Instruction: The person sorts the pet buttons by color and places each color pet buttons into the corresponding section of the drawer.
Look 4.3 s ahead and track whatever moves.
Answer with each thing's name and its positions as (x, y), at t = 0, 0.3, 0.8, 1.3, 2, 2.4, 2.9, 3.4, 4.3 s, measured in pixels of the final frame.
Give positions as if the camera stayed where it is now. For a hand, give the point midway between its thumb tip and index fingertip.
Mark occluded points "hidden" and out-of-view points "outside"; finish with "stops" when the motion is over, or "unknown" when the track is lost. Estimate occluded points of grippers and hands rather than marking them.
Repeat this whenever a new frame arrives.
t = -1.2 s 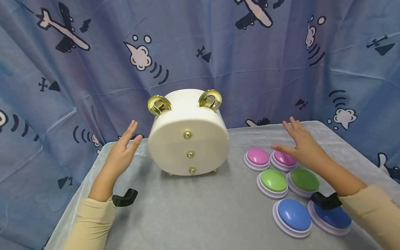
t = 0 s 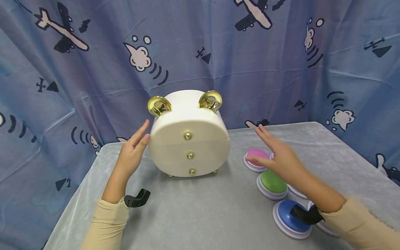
cream top drawer with gold knob: (188, 133) (188, 133) (188, 133) (188, 133) (188, 133) (188, 133) (188, 133) (187, 133) (189, 142)
right hand: (257, 143) (250, 148) (240, 153) (219, 161) (201, 153) (198, 145) (193, 136) (192, 135) (192, 148)

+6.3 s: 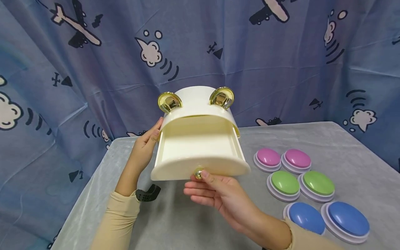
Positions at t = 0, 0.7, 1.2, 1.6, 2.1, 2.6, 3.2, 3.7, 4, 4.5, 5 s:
right hand: (201, 176) (201, 176) (209, 191) (253, 159) (274, 125) (285, 127) (281, 142) (276, 145) (276, 148) (274, 153) (273, 155)

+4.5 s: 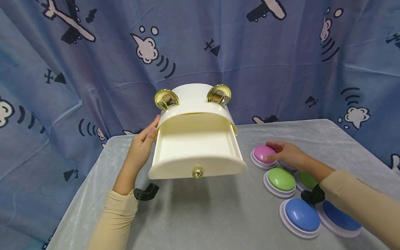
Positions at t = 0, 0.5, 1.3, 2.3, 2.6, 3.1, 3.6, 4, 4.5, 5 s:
pink pet button: (264, 156) (264, 156) (263, 157) (266, 149) (265, 142) (266, 133) (264, 124) (253, 121) (226, 123) (204, 129)
right hand: (271, 150) (270, 152) (269, 154) (272, 147) (272, 140) (273, 133) (273, 123) (261, 120) (236, 120) (215, 126)

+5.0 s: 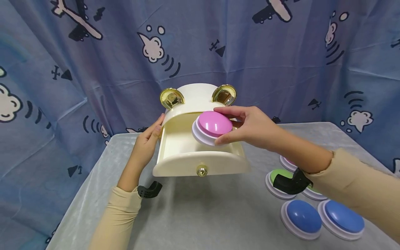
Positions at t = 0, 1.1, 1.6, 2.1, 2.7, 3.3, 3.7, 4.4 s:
pink pet button: (213, 127) (189, 133) (185, 131) stops
right hand: (221, 125) (198, 130) (193, 129) (189, 129) (190, 131) (204, 130) (223, 128) (266, 127)

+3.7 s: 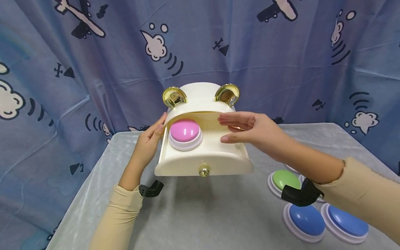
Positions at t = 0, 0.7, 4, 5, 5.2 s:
pink pet button: (292, 167) (292, 167) (292, 167) (296, 159) (296, 154)
right hand: (226, 128) (270, 128) (308, 154) (304, 156) (305, 151)

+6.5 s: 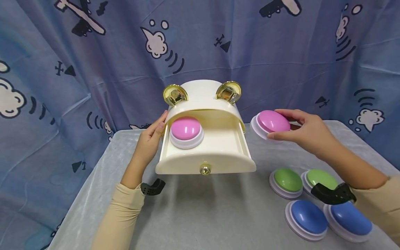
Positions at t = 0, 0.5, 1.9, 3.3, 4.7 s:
pink pet button: (271, 124) (262, 123) (229, 131) (221, 140) (222, 141)
right hand: (277, 123) (268, 120) (235, 128) (227, 140) (215, 184)

